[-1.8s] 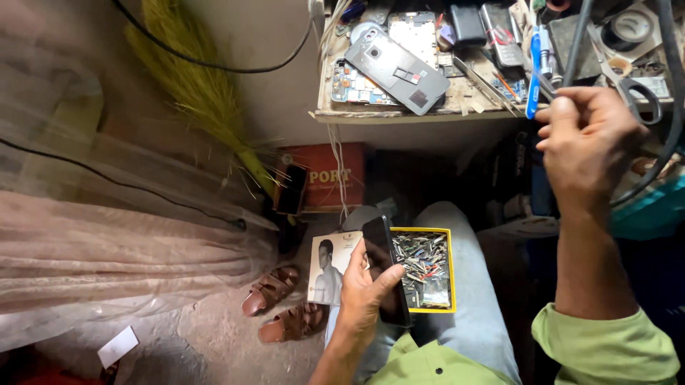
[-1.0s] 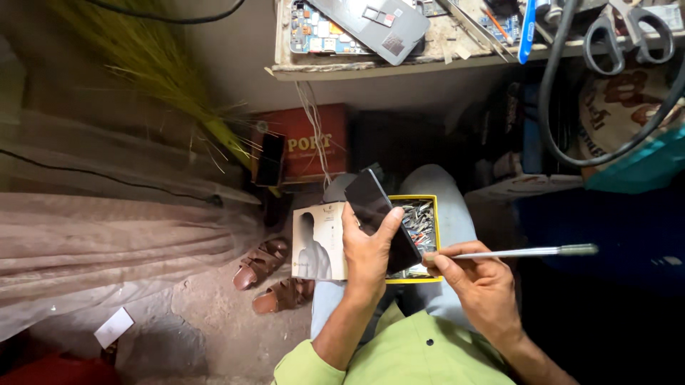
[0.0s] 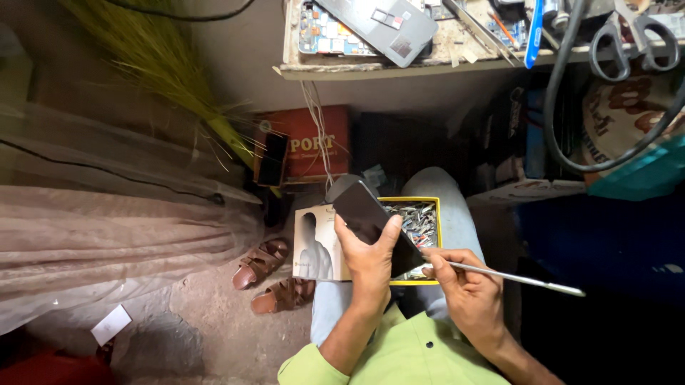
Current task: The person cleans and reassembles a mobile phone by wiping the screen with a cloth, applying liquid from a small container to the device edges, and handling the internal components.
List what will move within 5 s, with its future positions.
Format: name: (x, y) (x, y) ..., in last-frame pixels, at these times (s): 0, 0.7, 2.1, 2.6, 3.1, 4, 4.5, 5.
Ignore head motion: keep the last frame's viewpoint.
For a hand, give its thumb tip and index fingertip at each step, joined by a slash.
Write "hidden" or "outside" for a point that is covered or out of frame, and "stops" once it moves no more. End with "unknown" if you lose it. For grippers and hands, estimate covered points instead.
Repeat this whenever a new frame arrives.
black Realme smartphone: (378, 227) (407, 273) (419, 319) (421, 323) (421, 320) (397, 244) stops
metal spudger pry tool: (503, 275) (514, 244) (551, 319) (560, 331) (551, 309) (519, 301) (520, 319) (511, 332)
left hand: (397, 221)/(348, 201) (370, 253)/(380, 238) (403, 330)/(408, 313) (408, 337)/(413, 318) (407, 335)/(411, 317) (393, 248)/(391, 222) (392, 251)/(381, 225) (392, 254)/(380, 228)
right hand: (435, 261)/(430, 252) (454, 263)/(441, 261) (469, 310)/(471, 301) (472, 312)/(476, 305) (472, 303)/(475, 298) (446, 295)/(444, 286) (442, 297)/(446, 286) (437, 294)/(442, 282)

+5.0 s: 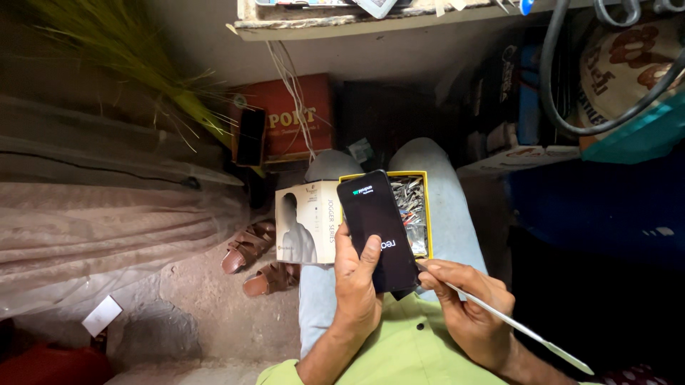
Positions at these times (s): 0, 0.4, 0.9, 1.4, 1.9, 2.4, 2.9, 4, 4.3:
metal spudger pry tool: (504, 318) (507, 318) (519, 298) (518, 300) (514, 313) (508, 322) (507, 337) (518, 317) (511, 314)
right hand: (424, 279)/(429, 266) (429, 277)/(437, 268) (438, 283)/(436, 276) (436, 286)/(434, 276) (428, 286)/(432, 277) (425, 284)/(433, 277) (422, 284)/(434, 277) (432, 287)/(437, 278) (426, 283)/(431, 274)

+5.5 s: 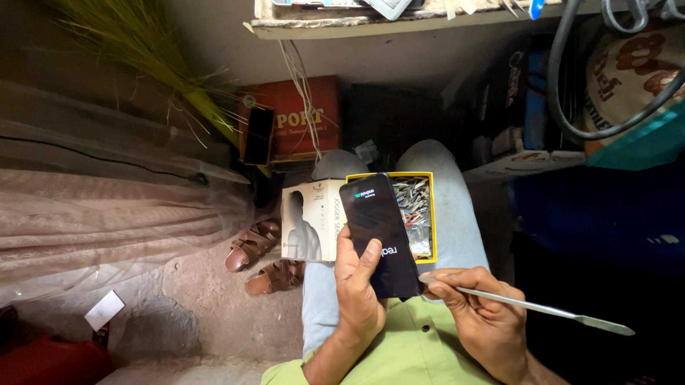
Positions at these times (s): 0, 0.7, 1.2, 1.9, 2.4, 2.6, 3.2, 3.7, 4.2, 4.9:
black Realme smartphone: (380, 236) (380, 238) (380, 239) (408, 261) (410, 252) (414, 249) (404, 251) (399, 252) (402, 253) (409, 256)
metal spudger pry tool: (524, 305) (517, 312) (512, 312) (513, 246) (498, 225) (498, 224) (502, 232) (504, 234) (499, 240) (501, 250)
left hand: (374, 243)/(364, 212) (377, 248)/(363, 217) (379, 248)/(364, 218) (407, 276)/(394, 235) (399, 273)/(376, 254) (398, 275)/(378, 250) (383, 274)/(371, 250) (376, 272)/(370, 250) (371, 277)/(366, 259) (360, 285)/(374, 269)
right hand: (437, 288)/(436, 278) (429, 289)/(432, 279) (428, 287)/(431, 275) (449, 232)/(437, 213) (466, 222)/(456, 212) (469, 219)/(458, 208) (459, 229)/(445, 214) (455, 233)/(443, 217) (452, 243)/(441, 229) (451, 249)/(440, 237)

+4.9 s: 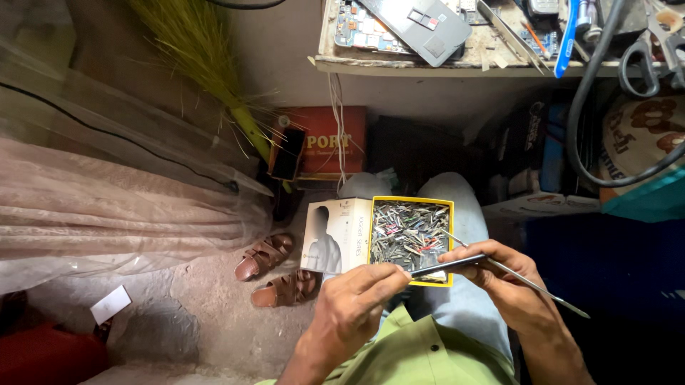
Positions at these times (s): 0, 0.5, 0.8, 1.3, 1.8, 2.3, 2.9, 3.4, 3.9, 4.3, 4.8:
black Realme smartphone: (430, 269) (430, 269) (430, 269) (431, 270) (425, 255) (403, 249) (410, 248) (412, 246) (416, 250) (419, 251) (414, 246)
metal spudger pry tool: (515, 275) (517, 275) (517, 275) (520, 274) (518, 261) (468, 282) (463, 281) (469, 279) (463, 275) (456, 273) (476, 276)
left hand: (385, 290)/(402, 276) (379, 294)/(400, 276) (381, 292)/(401, 274) (393, 288)/(394, 264) (381, 278)/(374, 251) (390, 246)/(346, 199) (397, 249)/(359, 209) (383, 246)/(384, 244) (350, 241)/(367, 232) (375, 247)/(382, 240) (349, 240)/(355, 236)
right hand: (467, 269)/(457, 257) (470, 270)/(460, 258) (469, 270)/(458, 258) (475, 269)/(462, 256) (472, 252)/(463, 241) (418, 289)/(411, 264) (423, 281)/(407, 259) (428, 277)/(411, 258) (436, 282)/(412, 269) (440, 278)/(412, 269) (435, 278)/(415, 259)

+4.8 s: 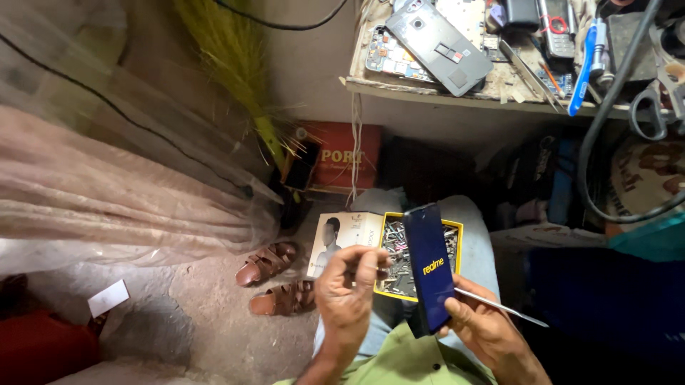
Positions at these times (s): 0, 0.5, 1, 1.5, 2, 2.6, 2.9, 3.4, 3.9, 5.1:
black Realme smartphone: (430, 267) (506, 246) (514, 253) (515, 246) (470, 248) (455, 252) (451, 257) (441, 259) (421, 253) (387, 255)
metal spudger pry tool: (490, 303) (568, 306) (583, 317) (584, 312) (537, 312) (519, 311) (511, 313) (507, 328) (474, 327) (542, 50)
left hand: (372, 255)/(377, 251) (371, 253)/(375, 251) (364, 113)/(361, 109) (385, 106)/(376, 84) (454, 266)/(460, 254) (440, 271)/(446, 256) (423, 240)/(418, 212) (403, 226)/(409, 215) (439, 269)/(425, 235) (366, 267)/(419, 221)
right hand: (449, 300)/(429, 280) (517, 284)/(502, 264) (529, 292)/(513, 277) (528, 286)/(514, 266) (481, 289)/(470, 268) (469, 285)/(455, 269) (464, 289)/(454, 271) (463, 295)/(458, 275) (441, 309)/(451, 276) (554, 71)/(570, 59)

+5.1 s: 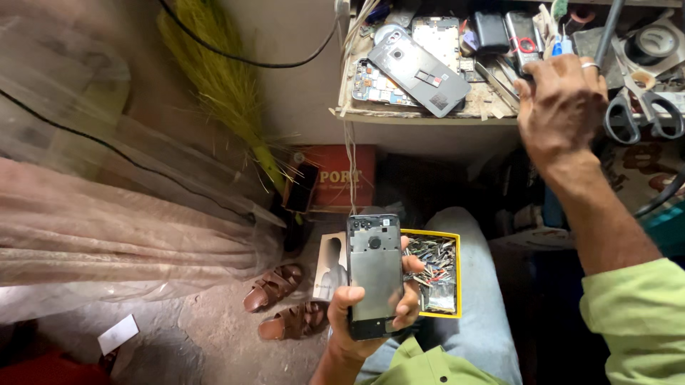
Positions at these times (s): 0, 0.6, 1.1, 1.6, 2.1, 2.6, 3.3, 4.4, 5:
black Realme smartphone: (375, 276) (389, 277) (393, 279) (400, 285) (409, 296) (406, 300) (405, 299) (402, 297) (420, 271)
metal spudger pry tool: (503, 70) (526, 101) stops
left hand: (354, 290)/(404, 240) (375, 287)/(424, 272) (380, 293)/(424, 274) (390, 304)/(431, 289) (397, 317)/(437, 303) (393, 320)/(433, 310) (390, 317)/(429, 306) (386, 315)/(427, 302) (436, 298)/(379, 241)
right hand: (519, 86)/(531, 75) (432, 264)/(429, 253) (431, 270)/(427, 255) (434, 264)/(427, 244) (431, 273)/(426, 272) (428, 275)/(418, 272) (427, 276)/(416, 270) (424, 278)/(414, 267) (433, 276)/(420, 261)

